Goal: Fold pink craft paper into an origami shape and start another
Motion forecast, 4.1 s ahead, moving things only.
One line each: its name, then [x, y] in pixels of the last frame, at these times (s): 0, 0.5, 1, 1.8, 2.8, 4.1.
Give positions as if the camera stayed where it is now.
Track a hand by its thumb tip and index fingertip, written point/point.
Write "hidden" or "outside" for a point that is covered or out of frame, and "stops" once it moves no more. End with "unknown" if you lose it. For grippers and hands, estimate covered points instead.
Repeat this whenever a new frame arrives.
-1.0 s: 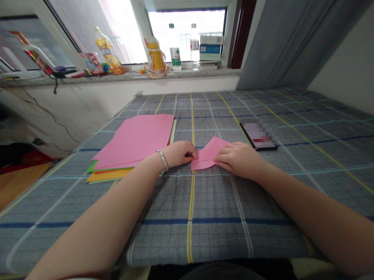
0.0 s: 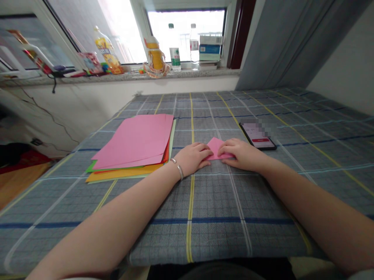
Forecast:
folded pink origami paper: [214, 149] [214, 144] [217, 145] [218, 136] [215, 144] [210, 143]
left hand: [211, 163]/[213, 156] [210, 151]/[209, 151] [208, 145]/[207, 146] [195, 138]/[196, 140] [210, 147]/[206, 147] [193, 137]/[191, 138]
right hand: [224, 159]/[220, 157] [220, 149]/[221, 151] [225, 144]/[221, 145] [240, 138]/[237, 137] [222, 146]/[220, 148] [231, 144]/[227, 143]

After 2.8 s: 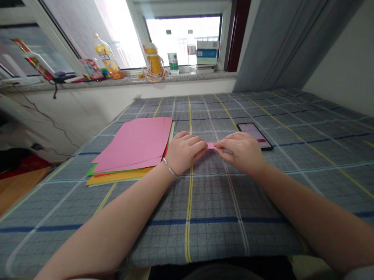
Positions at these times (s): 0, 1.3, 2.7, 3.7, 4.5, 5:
folded pink origami paper: [212, 145] [208, 145] [218, 150] [218, 152] [213, 153] [214, 151]
left hand: [207, 149]/[203, 149] [191, 140]/[189, 140] [207, 164]/[208, 163] [211, 172]/[208, 157] [199, 164]/[195, 164] [197, 168]/[195, 167]
right hand: [218, 147]/[217, 149] [227, 146]/[224, 145] [235, 143]/[230, 149] [226, 153]/[224, 150] [220, 167]/[212, 157] [212, 169]/[208, 168]

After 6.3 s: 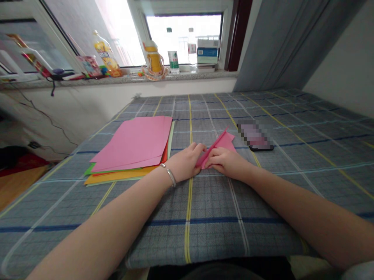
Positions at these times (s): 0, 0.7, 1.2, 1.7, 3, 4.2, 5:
folded pink origami paper: [217, 147] [218, 146] [216, 147] [218, 147] [222, 151] [210, 148] [205, 148]
left hand: [200, 166]/[205, 153] [204, 170]/[204, 170] [202, 171]/[201, 171] [203, 172]/[201, 171] [207, 169]/[215, 161] [205, 156]/[213, 158] [211, 164]/[215, 159]
right hand: [210, 165]/[206, 169] [215, 166]/[210, 170] [218, 167]/[216, 170] [218, 168]/[214, 169] [231, 146]/[228, 140] [220, 153]/[219, 152] [220, 157]/[211, 150]

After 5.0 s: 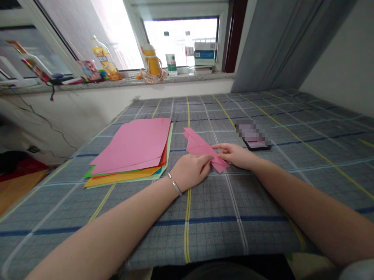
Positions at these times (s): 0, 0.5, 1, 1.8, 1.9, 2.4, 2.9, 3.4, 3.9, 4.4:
left hand: [209, 165]/[213, 160] [210, 166]/[217, 160] [207, 167]/[215, 167] [207, 167]/[213, 168] [206, 167]/[213, 168] [206, 168]/[212, 170] [208, 170]/[218, 167] stops
right hand: [218, 157]/[209, 150] [215, 159]/[210, 152] [228, 165]/[228, 165] [220, 168]/[222, 166] [218, 168]/[218, 165] [215, 165]/[224, 164] [218, 165]/[227, 165] [227, 163]/[228, 160] [217, 164]/[217, 154] [223, 165]/[219, 154]

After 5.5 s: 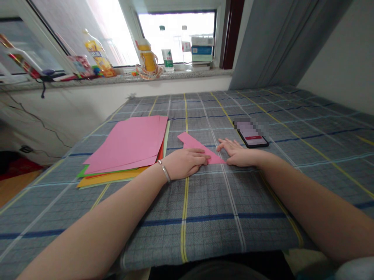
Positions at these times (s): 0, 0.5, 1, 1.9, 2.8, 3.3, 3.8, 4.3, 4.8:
folded pink origami paper: [198, 148] [201, 150] [194, 146] [209, 160] [198, 146] stops
left hand: [200, 165]/[207, 168] [202, 157]/[203, 147] [194, 141]/[185, 132] [203, 172]/[219, 163] [206, 160]/[212, 153] [204, 160]/[207, 150] [204, 161]/[206, 155] [205, 159]/[206, 156] [206, 162]/[212, 157]
right hand: [230, 163]/[217, 154] [212, 162]/[216, 155] [212, 157]/[213, 156] [218, 150]/[207, 143] [223, 150]/[207, 142] [219, 157]/[206, 153] [218, 172]/[208, 158] [218, 165]/[211, 159] [214, 158]/[214, 158]

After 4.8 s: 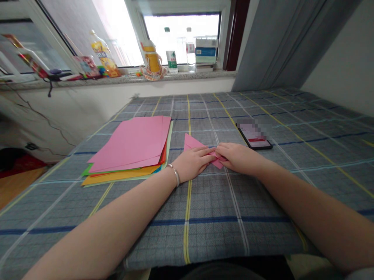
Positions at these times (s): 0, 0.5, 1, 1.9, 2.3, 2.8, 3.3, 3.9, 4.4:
right hand: [217, 160]/[218, 159] [224, 154]/[217, 155] [228, 162]/[215, 154] [216, 156]/[219, 157] [217, 155]/[221, 153] [218, 152]/[218, 148] [220, 151]/[221, 149] [218, 152]/[221, 150] [227, 158]/[225, 156]

